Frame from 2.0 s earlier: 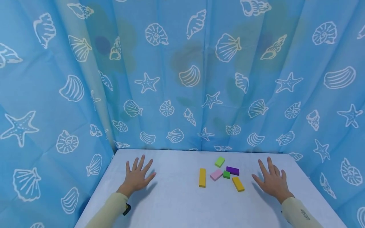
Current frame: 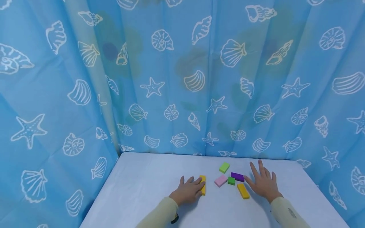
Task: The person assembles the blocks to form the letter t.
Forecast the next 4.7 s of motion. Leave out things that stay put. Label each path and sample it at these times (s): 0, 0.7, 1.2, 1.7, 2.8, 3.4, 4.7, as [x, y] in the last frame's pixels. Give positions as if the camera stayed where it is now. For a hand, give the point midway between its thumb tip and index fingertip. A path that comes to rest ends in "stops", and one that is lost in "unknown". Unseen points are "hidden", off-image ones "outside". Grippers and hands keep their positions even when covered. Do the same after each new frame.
long yellow block: [202, 185] [187, 189] [182, 191] stops
pink block: [221, 181] [221, 181] [221, 181] [221, 181] [215, 180] [208, 180] [197, 178]
left hand: [206, 185] [190, 189] [186, 191] stops
right hand: [248, 169] [233, 169] [221, 170] [216, 173] [213, 178] [207, 177] [200, 173]

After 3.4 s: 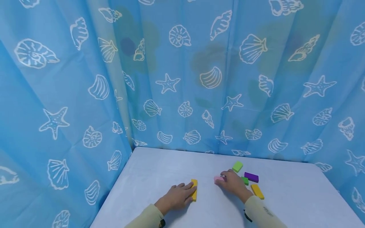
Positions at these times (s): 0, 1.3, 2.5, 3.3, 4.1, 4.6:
pink block: [220, 179] [209, 176] [194, 173] [190, 175] stops
right hand: [219, 176] [212, 172] [198, 169] [194, 172] stops

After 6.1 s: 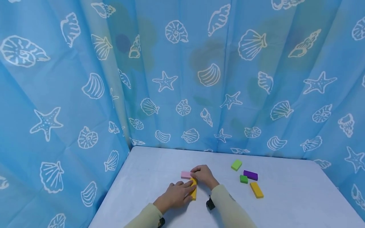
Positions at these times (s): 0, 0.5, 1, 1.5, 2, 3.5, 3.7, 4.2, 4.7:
right hand: [193, 171] [193, 170] [200, 165] [205, 161] [214, 160] [230, 158] [233, 158] [236, 159] [235, 161]

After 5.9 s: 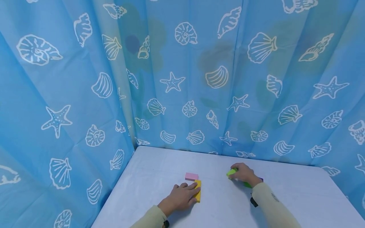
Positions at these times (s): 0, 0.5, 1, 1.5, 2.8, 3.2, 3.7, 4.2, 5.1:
light green block: [233, 172] [229, 173] [226, 177] [226, 178] [226, 178] [224, 178] [216, 177] [211, 176] [205, 177]
right hand: [231, 170] [227, 172] [226, 174] [229, 173] [229, 171] [226, 173] [219, 173] [214, 173] [209, 174]

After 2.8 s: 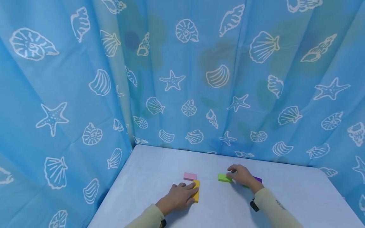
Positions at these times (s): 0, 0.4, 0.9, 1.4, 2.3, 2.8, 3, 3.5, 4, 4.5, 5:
light green block: [225, 178] [223, 178] [215, 177] [210, 176] [204, 177] stops
right hand: [228, 171] [225, 173] [218, 173] [213, 173] [207, 174] stops

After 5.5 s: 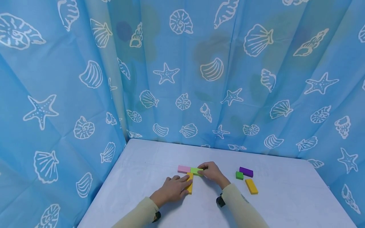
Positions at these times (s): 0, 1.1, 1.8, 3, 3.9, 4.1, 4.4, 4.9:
right hand: [200, 168] [200, 168] [200, 168] [208, 164] [224, 163] [229, 163] [235, 163] [242, 164]

